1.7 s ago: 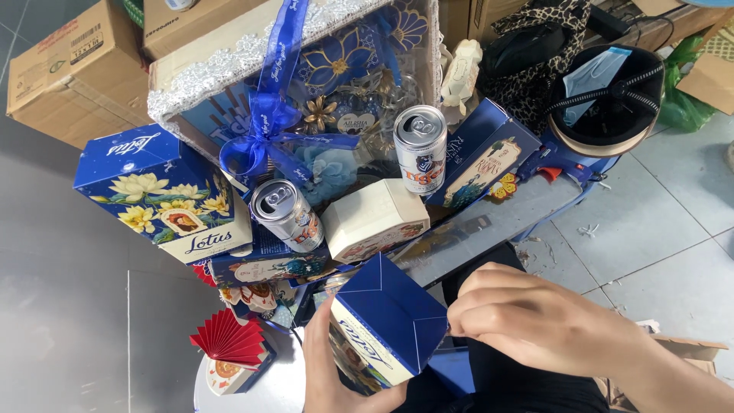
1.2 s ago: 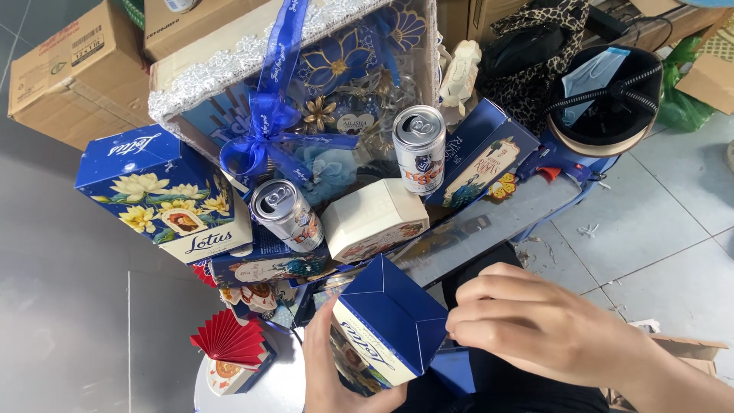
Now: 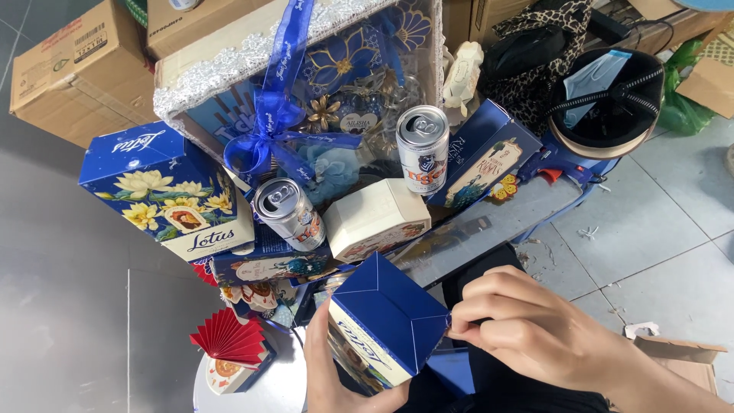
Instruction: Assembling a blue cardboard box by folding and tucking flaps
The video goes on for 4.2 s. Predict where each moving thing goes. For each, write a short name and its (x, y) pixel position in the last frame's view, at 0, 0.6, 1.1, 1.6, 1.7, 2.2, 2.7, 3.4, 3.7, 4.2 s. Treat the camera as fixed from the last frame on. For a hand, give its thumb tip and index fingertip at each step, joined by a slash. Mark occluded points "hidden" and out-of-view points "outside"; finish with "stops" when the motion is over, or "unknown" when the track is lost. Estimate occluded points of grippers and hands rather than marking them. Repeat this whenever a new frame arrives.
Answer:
blue and cream Lotus cardboard box: (384, 324) (387, 328) (385, 329) (391, 334) (394, 336) (389, 333) (392, 332) (388, 329) (383, 328) (393, 333)
left hand: (410, 365)/(331, 295) (405, 371)/(342, 297) (407, 368)/(331, 299) (407, 375)/(344, 302) (411, 392)/(348, 303) (411, 368)/(338, 299) (404, 359)/(340, 299) (414, 347)/(332, 296) (409, 343)/(325, 301) (418, 355)/(358, 290)
right hand: (459, 345)/(471, 333) (471, 338)/(457, 341) (466, 351)/(468, 337) (483, 346)/(463, 352) (480, 347)/(463, 353) (469, 362)/(465, 351) (485, 355)/(477, 361) (486, 354)/(474, 357) (490, 358)/(490, 346) (466, 357)/(466, 348)

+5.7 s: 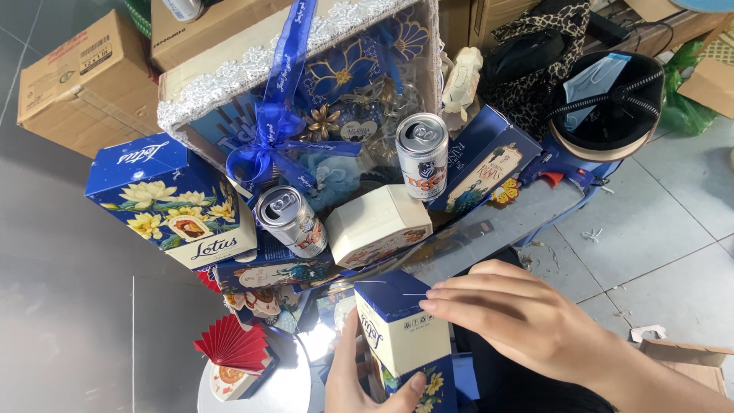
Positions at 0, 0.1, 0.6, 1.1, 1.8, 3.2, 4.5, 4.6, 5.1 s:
blue and cream Lotus cardboard box: (405, 343) (407, 344) (414, 337) (429, 327) (442, 336) (445, 330) (414, 340) (415, 341) (419, 354)
left hand: (421, 369)/(362, 305) (421, 368)/(358, 310) (428, 355)/(367, 309) (447, 336)/(399, 299) (457, 344)/(406, 304) (464, 365)/(398, 289) (416, 374)/(371, 300) (416, 376)/(370, 301) (418, 387)/(383, 311)
right hand: (455, 324)/(431, 308) (456, 326)/(428, 306) (442, 311)/(438, 297) (450, 287)/(464, 285) (537, 253)/(566, 245) (489, 305)/(477, 280) (438, 327)/(440, 307) (431, 344)/(440, 313) (433, 334)/(460, 334)

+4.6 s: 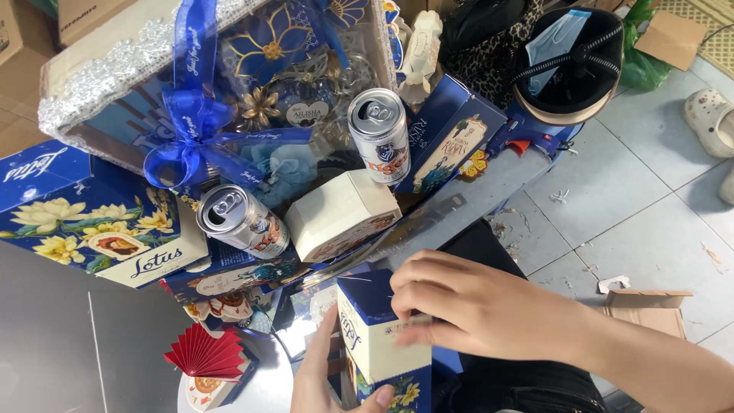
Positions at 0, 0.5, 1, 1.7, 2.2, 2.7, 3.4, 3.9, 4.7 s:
blue and cream Lotus cardboard box: (387, 342) (392, 354) (384, 354) (353, 322) (360, 325) (361, 330) (351, 328) stops
left hand: (391, 377)/(340, 298) (393, 389)/(355, 307) (391, 396)/(346, 305) (406, 354)/(298, 324) (404, 347)/(296, 334) (409, 351)/(296, 339) (404, 347)/(292, 341) stops
right hand: (401, 348)/(408, 314) (404, 334)/(433, 330) (426, 332)/(422, 317) (434, 350)/(452, 309) (413, 388)/(453, 299) (413, 391)/(463, 328) (412, 381)/(467, 306) (415, 376)/(466, 317) (417, 371)/(463, 333)

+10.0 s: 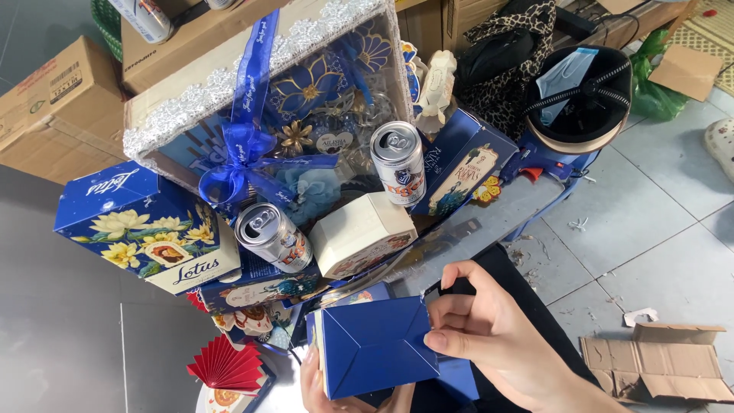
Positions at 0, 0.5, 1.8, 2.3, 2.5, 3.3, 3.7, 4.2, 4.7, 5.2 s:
blue and cream Lotus cardboard box: (374, 348) (372, 353) (373, 348) (362, 330) (364, 329) (372, 329) (373, 330) (373, 332) (434, 329) (441, 319)
left hand: (406, 358)/(325, 364) (345, 391)/(317, 379) (374, 364)/(326, 365) (423, 354)/(312, 341) (426, 361)/(317, 334) (431, 362)/(323, 337) (431, 352)/(323, 335) (428, 359)/(322, 343) (430, 372)/(351, 302) (405, 319)/(401, 313)
right hand: (429, 338)/(445, 284) (430, 340)/(463, 303) (429, 333)/(460, 301) (439, 345)/(466, 302) (445, 333)/(465, 312) (469, 345)/(485, 301) (438, 351)/(445, 319) (433, 363)/(447, 334) (453, 358)/(454, 244) (444, 344)/(464, 236)

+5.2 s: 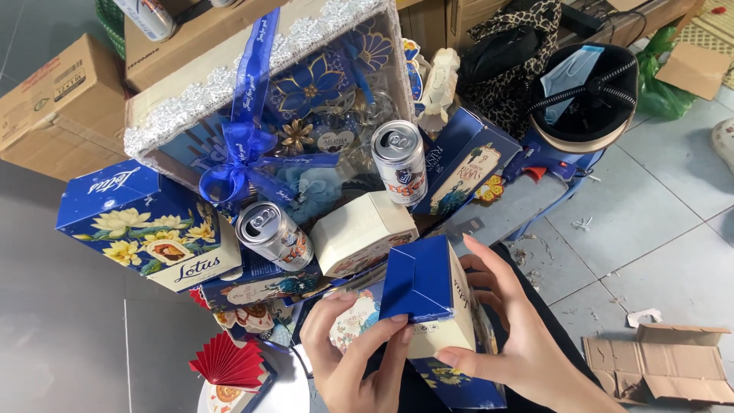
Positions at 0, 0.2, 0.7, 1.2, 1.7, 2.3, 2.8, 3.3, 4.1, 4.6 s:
blue and cream Lotus cardboard box: (440, 321) (438, 320) (437, 315) (442, 317) (437, 314) (435, 305) (439, 312) (442, 310) (445, 308) (441, 316)
left hand: (403, 322)/(399, 316) (400, 322)/(401, 315) (398, 323)/(395, 318) (392, 322)/(393, 325) (399, 326)/(398, 308) (407, 338)/(405, 332) (416, 345)/(410, 346) (409, 356)/(415, 344) (387, 334)/(389, 362) (397, 336)/(377, 371)
right hand: (443, 347)/(464, 238) (439, 347)/(462, 237) (437, 348)/(463, 239) (437, 350)/(456, 245) (444, 351)/(464, 244) (441, 361)/(480, 252) (438, 366)/(478, 259) (441, 361)/(479, 255) (439, 359)/(469, 250) (434, 361)/(453, 249)

